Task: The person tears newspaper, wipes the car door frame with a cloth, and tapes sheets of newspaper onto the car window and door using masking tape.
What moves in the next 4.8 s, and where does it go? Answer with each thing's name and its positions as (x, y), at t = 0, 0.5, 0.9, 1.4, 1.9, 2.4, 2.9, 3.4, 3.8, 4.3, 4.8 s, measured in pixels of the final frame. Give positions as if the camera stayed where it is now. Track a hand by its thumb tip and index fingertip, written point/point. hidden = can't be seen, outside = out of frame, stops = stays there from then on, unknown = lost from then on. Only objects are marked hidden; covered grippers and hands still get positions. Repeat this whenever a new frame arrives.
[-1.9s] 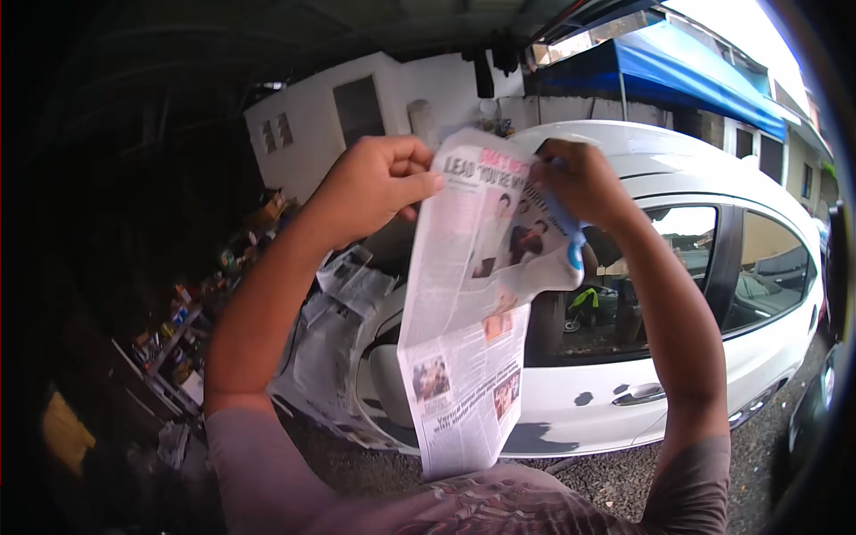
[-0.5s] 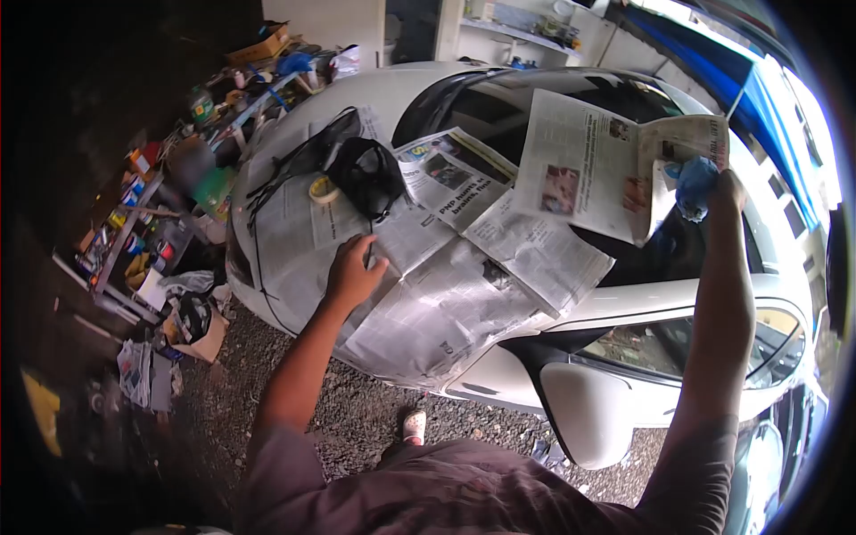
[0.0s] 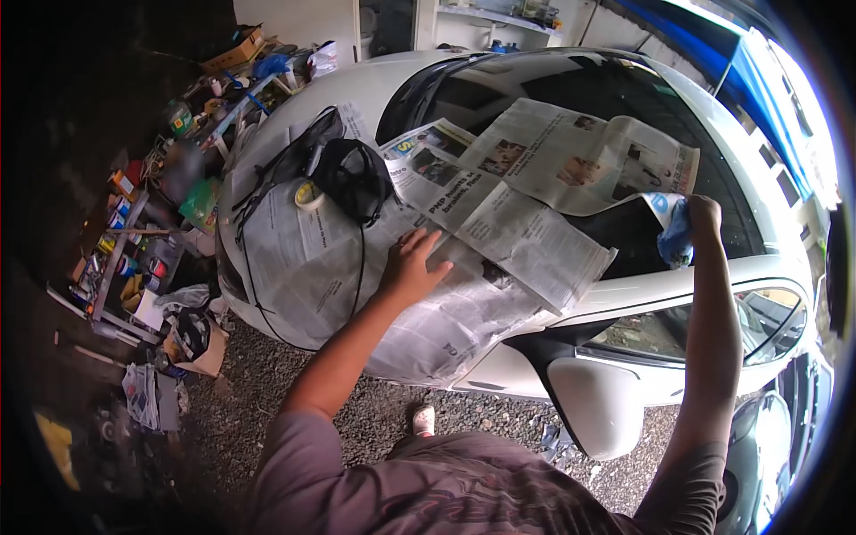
newspaper sheet with blue logo: (588, 160) (577, 177) (577, 177) hidden hidden hidden hidden hidden hidden hidden hidden
blue cloth: (675, 238) (681, 284) (698, 391) (640, 510) (684, 511) (713, 480) (732, 456) (706, 460) (696, 462) (678, 453) (658, 449)
white car front door: (662, 372) (662, 372) (662, 372) (662, 372) (662, 372) (666, 362) (662, 389) (616, 475) outside outside outside
left hand: (447, 265)/(436, 232) (448, 252)/(436, 222) (549, 335)/(556, 311) (676, 496)/(684, 487) (705, 416)/(712, 397) (707, 399)/(704, 388) (699, 436)/(701, 430) (673, 515)/(676, 505) outside outside unknown
right hand: (691, 214)/(692, 208) (694, 234)/(699, 220) (717, 381)/(716, 362) (649, 510)/(646, 502) (688, 513)/(689, 506) (701, 499)/(700, 497) (736, 453)/(735, 451) (708, 457)/(707, 457) (697, 458)/(694, 459) (678, 450)/(673, 448) (659, 447)/(653, 442)

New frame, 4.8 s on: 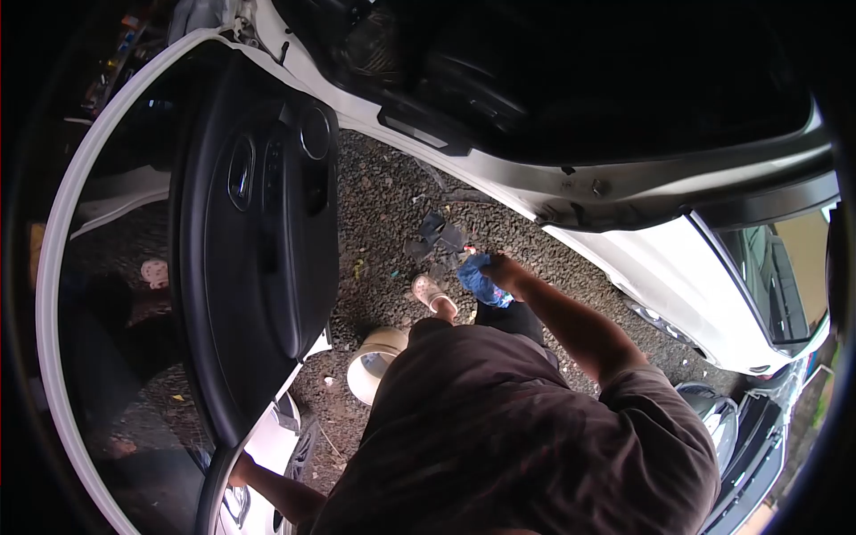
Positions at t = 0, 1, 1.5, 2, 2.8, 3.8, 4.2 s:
blue cloth: (481, 280) (409, 169) (347, 136) (336, 124) (392, 140) (381, 140) (417, 151)
white car front door: (207, 261) (244, 384) stops
left hand: (212, 474)/(204, 458) (400, 160)/(396, 158) (340, 130)/(333, 136) (329, 121)/(328, 124) (392, 142)/(388, 138) (383, 139)/(381, 139) (423, 149)/(416, 151)
right hand: (479, 273)/(483, 265) (435, 111)/(436, 104) (467, 47)/(473, 35) (463, 45)/(469, 35) (461, 55)/(458, 39) (462, 59)/(458, 44) (469, 55)/(470, 40)

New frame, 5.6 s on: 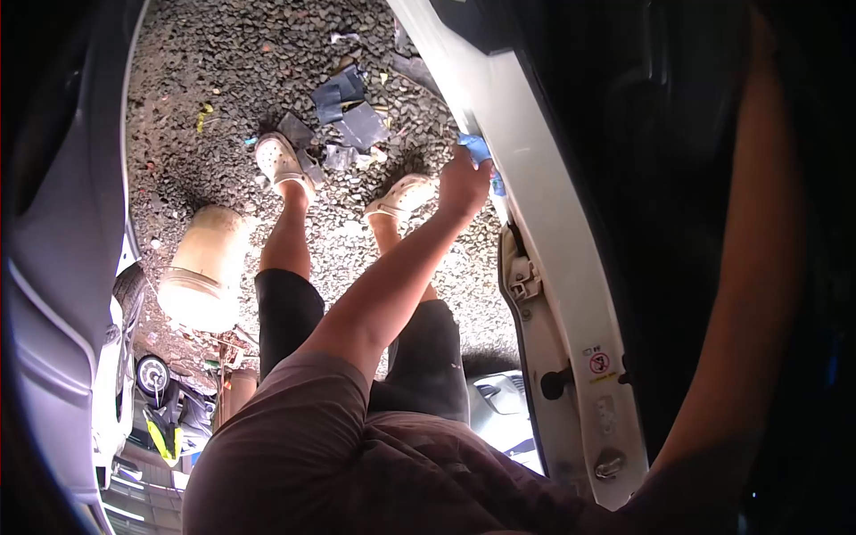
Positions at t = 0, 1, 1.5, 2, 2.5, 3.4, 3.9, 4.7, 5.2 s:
blue cloth: (479, 155) (442, 205) (491, 188) (460, 161) outside hidden hidden hidden hidden
left hand: (485, 160)/(470, 153) (431, 218)/(433, 213) (479, 210)/(498, 186) (453, 175)/(458, 154) outside unknown

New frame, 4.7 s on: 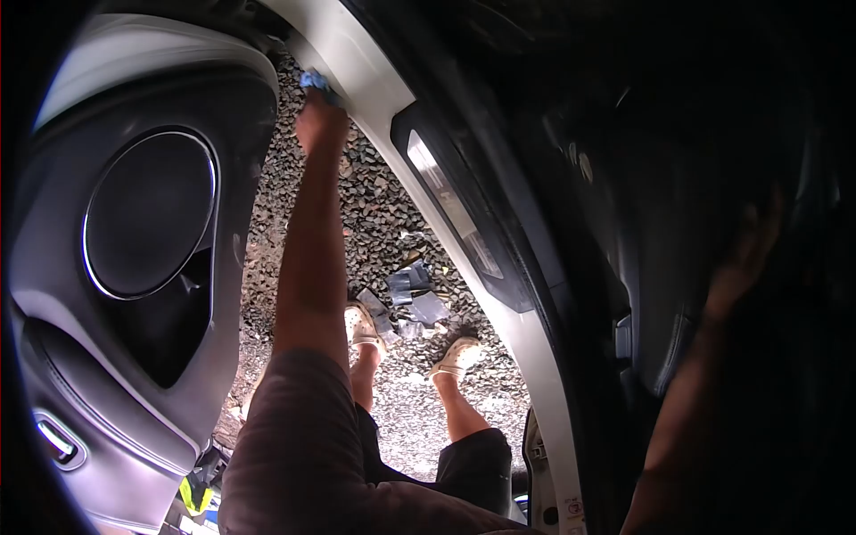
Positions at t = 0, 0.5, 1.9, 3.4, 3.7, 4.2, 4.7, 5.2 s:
blue cloth: (314, 83) (294, 77) (311, 88) (393, 190) (438, 241) (494, 385) (410, 250) (494, 341)
left hand: (331, 101)/(321, 91) (286, 79)/(294, 77) (312, 73)/(326, 84) (395, 202)/(390, 180) (445, 258)/(445, 245) (492, 374)/(487, 383) (415, 189)/(398, 187) (510, 339)/(484, 324)
right hand: (740, 217)/(757, 193) (749, 212)/(768, 190) (748, 224)/(762, 203) (708, 311)/(717, 264) (711, 309)/(721, 261) (709, 304)/(718, 257) (707, 302)/(717, 258) (705, 312)/(714, 267)

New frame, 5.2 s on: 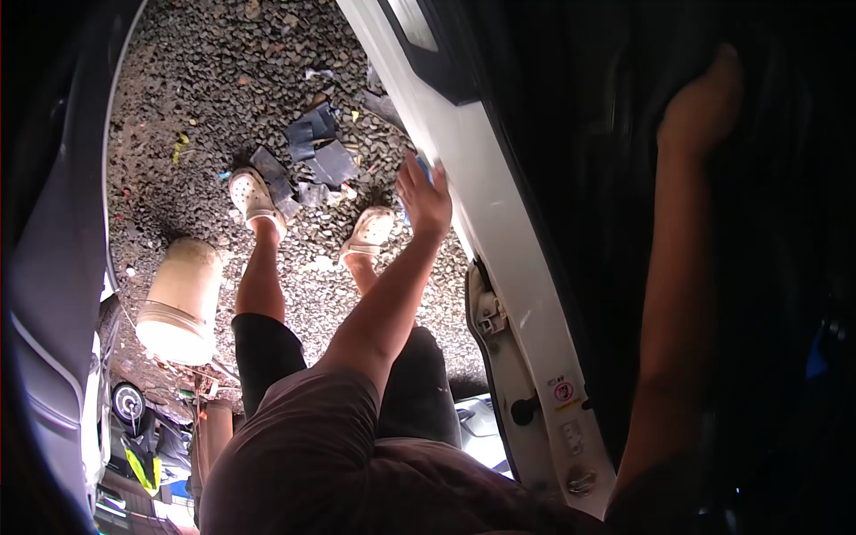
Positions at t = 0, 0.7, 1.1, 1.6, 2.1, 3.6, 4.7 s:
blue cloth: (419, 174) (377, 244) (419, 250) (373, 270) (341, 131) (212, 477) hidden
left hand: (441, 169)/(405, 153) (423, 241)/(425, 229) (456, 252)/(466, 222) (409, 272)/(412, 271) (390, 98)/(358, 56) (203, 476)/(201, 472) unknown
right hand: (727, 52)/(715, 38) (742, 51)/(703, 33) (737, 51)/(706, 33) (733, 50)/(714, 28) (719, 67)/(733, 59) (315, 398)/(320, 384) (283, 386)/(299, 376)

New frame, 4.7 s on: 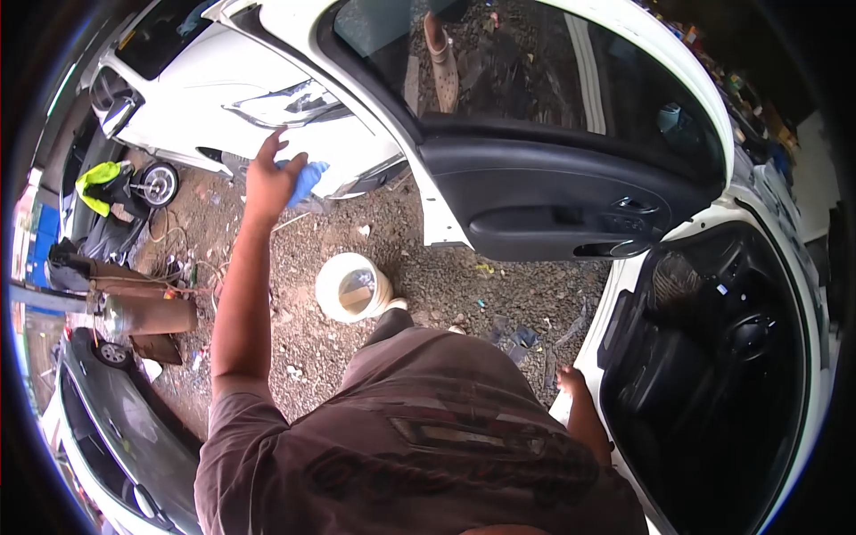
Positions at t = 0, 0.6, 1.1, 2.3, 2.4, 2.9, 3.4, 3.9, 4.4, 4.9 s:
blue cloth: (304, 181) (305, 129) (290, 317) (416, 138) (409, 130) (462, 64) (522, 46) (625, 52) (692, 68) (741, 108)
white car front door: (548, 147) (542, 162) (597, 256) (600, 333) stops
left hand: (304, 155)/(283, 128) (310, 101)/(317, 86) (308, 318)/(316, 282) (429, 145)/(424, 139) (415, 135)/(418, 135) (468, 70)/(466, 69) (538, 48)/(535, 47) (630, 51)/(637, 53) (699, 69)/(705, 73) (742, 109)/(753, 113)
right hand: (553, 369)/(554, 374) (493, 365)/(497, 363) (411, 346)/(469, 332) (370, 269)/(385, 273) (389, 253)/(402, 264) (479, 137)/(478, 152) (610, 69)/(611, 76) (655, 70)/(659, 80) (703, 90)/(712, 103) (794, 214)/(802, 233)

